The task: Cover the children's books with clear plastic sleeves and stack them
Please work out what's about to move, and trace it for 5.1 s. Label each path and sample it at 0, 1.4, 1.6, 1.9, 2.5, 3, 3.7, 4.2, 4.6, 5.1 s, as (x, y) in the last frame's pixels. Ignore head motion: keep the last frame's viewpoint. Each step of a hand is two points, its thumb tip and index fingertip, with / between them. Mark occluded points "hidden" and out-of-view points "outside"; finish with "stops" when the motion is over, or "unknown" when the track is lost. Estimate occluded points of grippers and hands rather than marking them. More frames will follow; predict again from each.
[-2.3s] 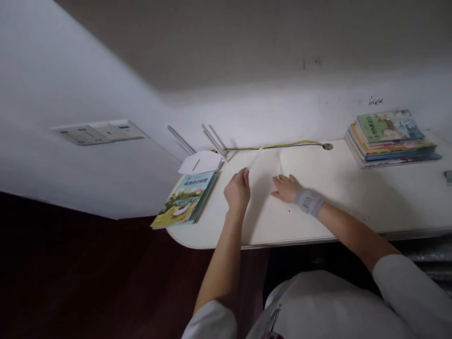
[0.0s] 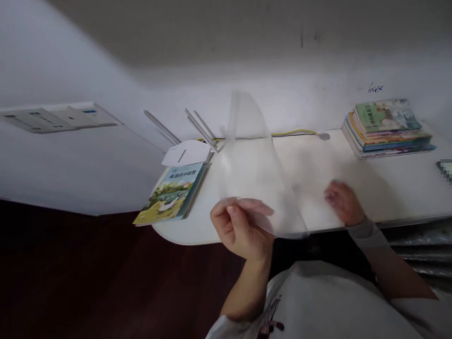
light blue children's book: (170, 193) hidden (170, 164) (278, 177) (287, 186) (287, 181) (298, 181) (297, 184) (300, 184) (302, 189)
clear plastic sleeve: (258, 169) (300, 192) stops
right hand: (333, 190)/(330, 189) (296, 219)/(292, 201) (294, 219)/(292, 200) (319, 197)/(317, 186) (327, 202)/(328, 190) (327, 203)/(325, 192) (339, 193)/(344, 181) (344, 190)/(343, 180) stops

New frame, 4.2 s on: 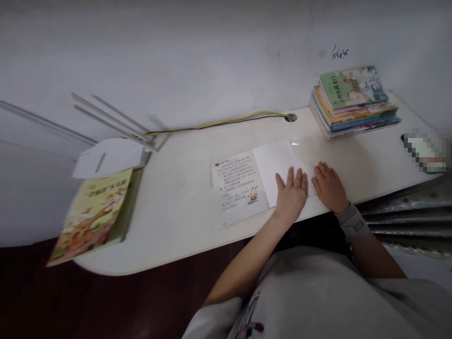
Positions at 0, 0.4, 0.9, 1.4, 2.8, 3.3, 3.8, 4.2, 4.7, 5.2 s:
light blue children's book: (256, 183) (259, 182) (262, 187) (265, 185) (272, 187) (269, 185) (275, 179) (276, 181) (282, 181) (282, 181)
left hand: (304, 188)/(308, 176) (306, 190)/(310, 177) (309, 197)/(312, 186) (308, 201)/(307, 180) (248, 187)/(234, 177) (243, 197)/(230, 179) (244, 196)/(233, 179) (240, 194)/(238, 181) (246, 194)/(242, 182) (247, 195)/(243, 183)
right hand: (313, 179)/(313, 168) (315, 177)/(314, 167) (313, 180)/(313, 168) (315, 180)/(313, 170) (291, 203)/(292, 181) (281, 221)/(280, 182) (280, 213)/(284, 178) (290, 208)/(291, 179) (307, 202)/(308, 175) (295, 205)/(297, 181)

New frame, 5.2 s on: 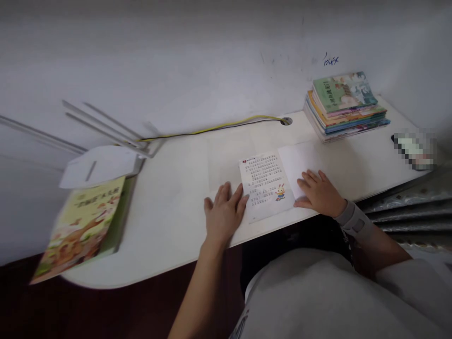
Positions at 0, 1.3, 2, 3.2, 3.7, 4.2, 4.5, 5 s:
light blue children's book: (280, 183) (307, 170) (306, 178) (300, 181) stops
left hand: (245, 198)/(241, 186) (305, 192)/(287, 174) (309, 208)/(293, 179) (273, 199)/(264, 183) (275, 198)/(260, 181) stops
right hand: (294, 206)/(295, 183) (326, 171)/(326, 161) (311, 173)/(301, 151) (270, 177)/(261, 163) (274, 165)/(271, 151) (276, 167)/(276, 158) (273, 168)/(272, 159) (277, 167)/(275, 147)

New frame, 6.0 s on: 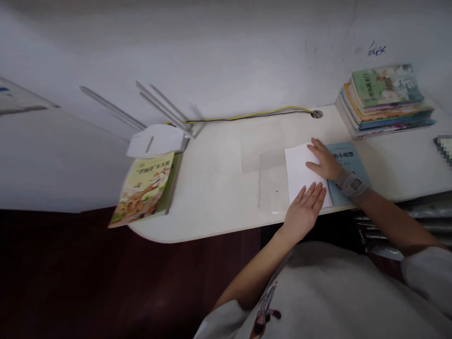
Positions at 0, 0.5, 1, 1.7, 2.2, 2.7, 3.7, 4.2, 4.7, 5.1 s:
light blue children's book: (327, 176) (325, 177) (325, 177) (322, 176) (321, 178) (322, 179) (333, 166) (324, 171) (318, 172) (313, 171)
clear plastic sleeve: (287, 179) (287, 179) (287, 179) (287, 179) (287, 179) (296, 182) (336, 161) (328, 168) (321, 167) (315, 170)
left hand: (317, 205)/(326, 190) (314, 206)/(321, 190) (323, 205)/(328, 190) (319, 205)/(322, 192) (291, 201)/(282, 181) (270, 198)/(264, 185) (330, 178)/(326, 152) (310, 139)/(307, 142) (286, 149)/(287, 147) (282, 151)/(282, 141)
right hand: (307, 163)/(304, 145) (303, 167)/(300, 149) (306, 157)/(303, 143) (300, 167)/(300, 151) (306, 186)/(307, 163) (314, 203)/(312, 176) (352, 177)/(346, 168) (361, 166)/(370, 152) (341, 145)/(337, 146) (337, 145)/(333, 143)

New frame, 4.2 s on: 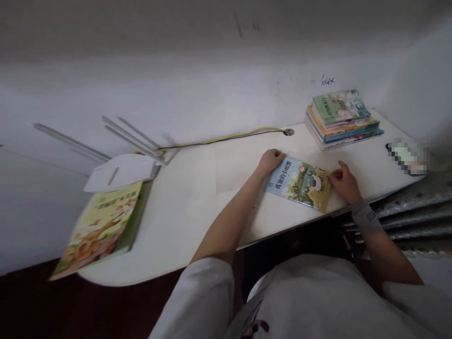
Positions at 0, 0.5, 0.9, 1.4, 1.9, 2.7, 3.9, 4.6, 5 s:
light blue children's book: (299, 184) (294, 185) (289, 185) (293, 184) (292, 185) (286, 186) stops
clear plastic sleeve: (301, 180) (294, 180) (290, 183) (293, 184) (292, 184) (287, 185) stops
left hand: (283, 155)/(281, 158) (261, 167)/(262, 165) (256, 169)/(257, 160) (291, 183)/(282, 170) (273, 182)/(265, 172) (275, 181)/(266, 170) (261, 174)/(259, 173) (262, 174)/(258, 172) (282, 176)/(282, 166)
right hand: (330, 175)/(337, 161) (312, 158)/(309, 159) (308, 158)/(305, 157) (305, 158)/(301, 150) (303, 173)/(302, 162) (293, 179)/(293, 165) (306, 164)/(304, 160) (304, 160)/(306, 161) (284, 177)/(281, 167)

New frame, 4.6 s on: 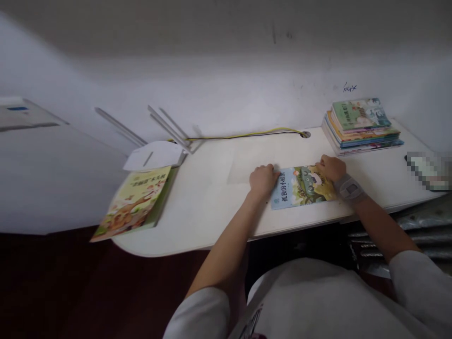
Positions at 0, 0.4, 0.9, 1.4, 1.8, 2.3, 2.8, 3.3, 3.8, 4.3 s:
light blue children's book: (304, 186) (301, 185) (307, 185) (299, 187) (299, 187) (302, 176) (362, 112) stops
clear plastic sleeve: (304, 186) (301, 185) (307, 185) (299, 187) (299, 187) (302, 176) (362, 112) stops
clear plastic sleeve: (249, 162) (249, 162) (249, 162) (249, 162) (249, 162) (249, 162) (249, 162) (249, 162) (249, 162) (261, 168)
left hand: (277, 171)/(273, 169) (296, 175)/(296, 166) (297, 173)/(292, 169) (302, 169)/(289, 171) (284, 165)/(280, 173) (285, 182)/(280, 172) (338, 118)/(338, 109) (340, 117)/(338, 112) (319, 138)/(320, 130) (276, 187)/(272, 177)
right hand: (318, 163)/(320, 164) (298, 176)/(295, 167) (315, 177)/(321, 165) (302, 206)/(304, 187) (300, 207)/(303, 187) (320, 195)/(323, 175) (349, 183)/(349, 175) (350, 182)/(349, 174) (350, 183)/(350, 176) (334, 190)/(333, 182)

